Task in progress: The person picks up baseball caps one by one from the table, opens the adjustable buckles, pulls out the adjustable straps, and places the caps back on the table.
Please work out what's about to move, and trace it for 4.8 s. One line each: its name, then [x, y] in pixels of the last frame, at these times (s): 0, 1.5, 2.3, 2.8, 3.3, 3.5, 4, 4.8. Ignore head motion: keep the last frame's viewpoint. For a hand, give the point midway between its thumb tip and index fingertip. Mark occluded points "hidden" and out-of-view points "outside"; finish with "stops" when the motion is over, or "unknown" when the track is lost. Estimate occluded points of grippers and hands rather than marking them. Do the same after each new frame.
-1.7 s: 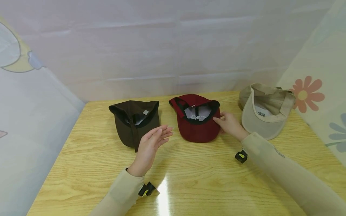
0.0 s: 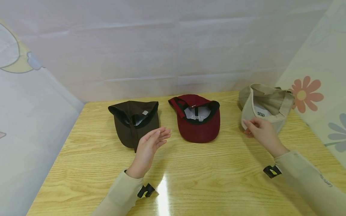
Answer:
beige baseball cap: [266, 110] [266, 110] [266, 110] [266, 111] [264, 111] [263, 111] [266, 109] [265, 100]
right hand: [250, 125] [265, 127] [271, 126] [276, 127] [286, 124] [280, 126] [281, 121] [282, 113]

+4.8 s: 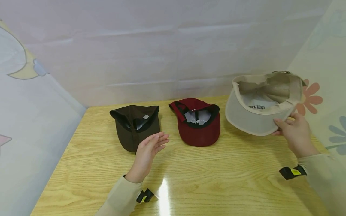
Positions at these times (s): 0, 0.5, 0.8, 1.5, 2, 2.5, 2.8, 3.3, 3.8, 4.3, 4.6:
beige baseball cap: [264, 103] [253, 104] [247, 106] [237, 111] [229, 115] [222, 123] [217, 128] [215, 132] [212, 135] [208, 135] [204, 136]
right hand: [282, 116] [276, 116] [273, 117] [265, 120] [260, 123] [254, 128] [251, 130] [248, 132] [245, 135] [242, 134] [239, 134]

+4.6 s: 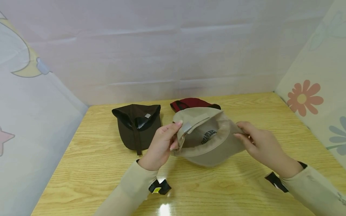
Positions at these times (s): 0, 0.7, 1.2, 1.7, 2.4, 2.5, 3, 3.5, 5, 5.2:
beige baseball cap: [206, 135] [196, 133] [196, 133] [196, 134] [199, 138] [200, 139] [203, 146] [203, 148] [200, 143] [200, 142]
left hand: [183, 129] [181, 119] [183, 117] [186, 120] [192, 118] [195, 119] [200, 124] [199, 128] [191, 127] [189, 122]
right hand: [240, 133] [225, 124] [207, 115] [205, 114] [209, 111] [208, 112] [207, 119] [204, 125] [200, 115] [202, 116]

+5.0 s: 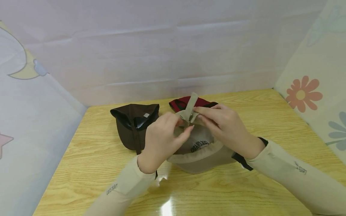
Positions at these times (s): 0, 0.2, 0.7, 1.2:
right hand: [198, 114] [199, 115] [204, 120] [205, 121]

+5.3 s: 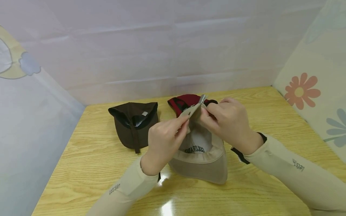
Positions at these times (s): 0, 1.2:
left hand: [191, 120] [187, 130]
right hand: [215, 115] [222, 111]

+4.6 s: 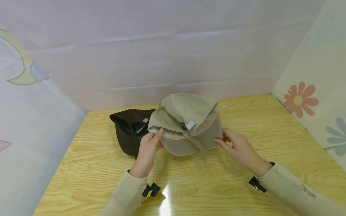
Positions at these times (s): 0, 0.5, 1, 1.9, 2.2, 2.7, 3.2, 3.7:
beige baseball cap: [187, 124] [188, 124] [197, 123] [232, 117] [241, 114] [254, 113] [257, 118] [257, 123]
right hand: [219, 138] [220, 145] [230, 145] [261, 141] [267, 140] [277, 138] [281, 141] [277, 141]

